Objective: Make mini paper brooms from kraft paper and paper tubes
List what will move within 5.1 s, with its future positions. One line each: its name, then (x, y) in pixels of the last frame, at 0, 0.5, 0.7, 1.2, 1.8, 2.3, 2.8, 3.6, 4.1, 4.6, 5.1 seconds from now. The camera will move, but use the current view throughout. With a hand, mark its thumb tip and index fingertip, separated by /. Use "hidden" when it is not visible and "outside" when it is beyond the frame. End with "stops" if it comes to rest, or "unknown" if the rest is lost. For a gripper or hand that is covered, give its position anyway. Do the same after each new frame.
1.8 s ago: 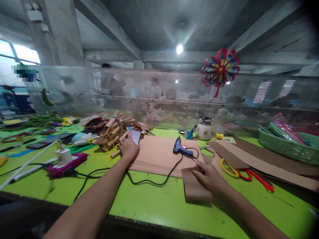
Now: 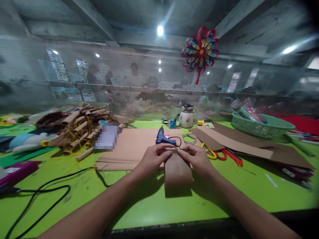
small kraft paper piece: (177, 170) (177, 169) (176, 170) (177, 169) (176, 170) (176, 175) (174, 176) (169, 189) (176, 196) (171, 188) (170, 186)
left hand: (175, 153)/(175, 148) (174, 153)/(172, 145) (174, 152)/(171, 150) (174, 153)/(173, 150) (173, 153)/(174, 149) (177, 156)/(177, 153) (172, 166)/(172, 162) (157, 186)/(161, 166) (173, 193)/(173, 200) (175, 212)/(178, 202) (175, 216)/(179, 210)
right hand: (177, 151)/(179, 153) (177, 152)/(179, 153) (178, 151)/(178, 153) (178, 150)/(179, 153) (179, 149)/(177, 148) (178, 153)/(178, 155) (171, 162)/(176, 164) (167, 170)/(168, 172) (168, 169)/(168, 172) (168, 170)/(168, 172) (167, 169)/(169, 170)

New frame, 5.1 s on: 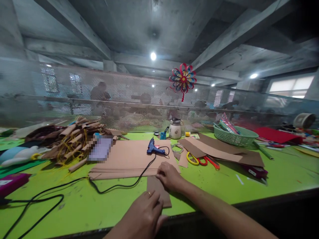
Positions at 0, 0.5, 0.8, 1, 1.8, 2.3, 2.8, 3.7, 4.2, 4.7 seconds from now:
left hand: (162, 214)/(165, 208) (161, 216)/(161, 214) (161, 220)/(160, 215) (162, 226)/(159, 218) (152, 215)/(159, 213) (152, 220)/(163, 213) (145, 219)/(156, 215) (151, 228)/(160, 212) (153, 228)/(160, 213) (154, 229)/(160, 217)
right hand: (157, 176)/(158, 176) (158, 176)/(158, 177) (158, 175)/(159, 177) (158, 176)/(159, 178) (164, 218)/(158, 209) (166, 222)/(158, 210) (169, 221)/(162, 212) (173, 228)/(164, 212) (177, 228)/(170, 210) (184, 226)/(176, 212)

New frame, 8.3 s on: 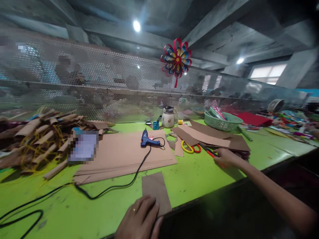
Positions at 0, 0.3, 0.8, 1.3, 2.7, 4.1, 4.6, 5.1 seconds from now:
small kraft paper piece: hidden (157, 192) (160, 195) (159, 194) (159, 199) (159, 204) (158, 204) (157, 210)
red and black utility knife: (212, 155) (222, 166) (187, 175) (183, 175) (189, 202) (200, 226) (199, 232) outside
right hand: (213, 157)/(212, 157) (221, 168)/(219, 167) (192, 180)/(190, 175) (189, 180)/(187, 177) (199, 201)/(189, 194) (202, 214)/(189, 205) (201, 219)/(190, 209) (201, 222)/(191, 213)

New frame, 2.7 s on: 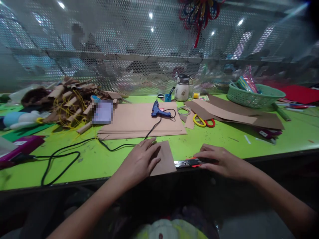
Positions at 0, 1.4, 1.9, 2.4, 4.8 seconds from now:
small kraft paper piece: (163, 158) (162, 161) (162, 161) (160, 165) (168, 158)
red and black utility knife: (190, 163) (196, 171) (193, 173) (188, 177) (188, 178)
left hand: (159, 157)/(161, 145) (158, 167)/(167, 164) (157, 167)/(165, 164) (157, 169)/(163, 168) (161, 158)/(161, 163)
right hand: (202, 166)/(193, 159) (203, 175)/(191, 167) (201, 179)/(192, 170) (200, 180)/(192, 173) (194, 183)/(186, 173)

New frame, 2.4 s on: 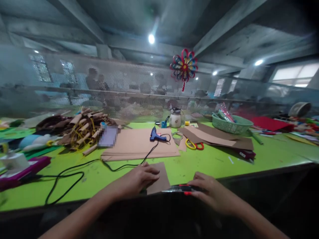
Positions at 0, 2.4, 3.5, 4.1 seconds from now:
small kraft paper piece: (159, 179) (166, 175) (166, 175) (163, 177)
red and black utility knife: (183, 189) (183, 189) (203, 149) (212, 157)
left hand: (157, 181)/(162, 183) (160, 174)/(159, 180) (158, 178)/(163, 174) (153, 176)/(161, 162)
right hand: (193, 192)/(187, 188) (188, 195)/(181, 187) (198, 150)/(197, 148) (163, 173)/(160, 158)

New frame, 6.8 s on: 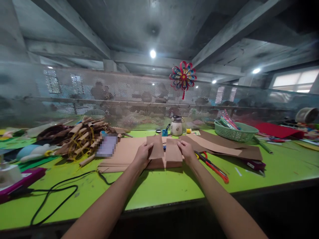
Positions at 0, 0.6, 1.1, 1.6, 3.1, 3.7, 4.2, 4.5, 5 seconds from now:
small kraft paper piece: (156, 147) (165, 162) (165, 149) (164, 141) (164, 139) (163, 139) (163, 138) (164, 138) (168, 143)
left hand: (155, 144)/(155, 142) (168, 156)/(166, 155) (161, 147)/(160, 147) (158, 144)/(158, 139) (165, 146)/(163, 147) (165, 146)/(162, 147) (165, 145)/(162, 143) (165, 147)/(162, 142) (161, 146)/(160, 138)

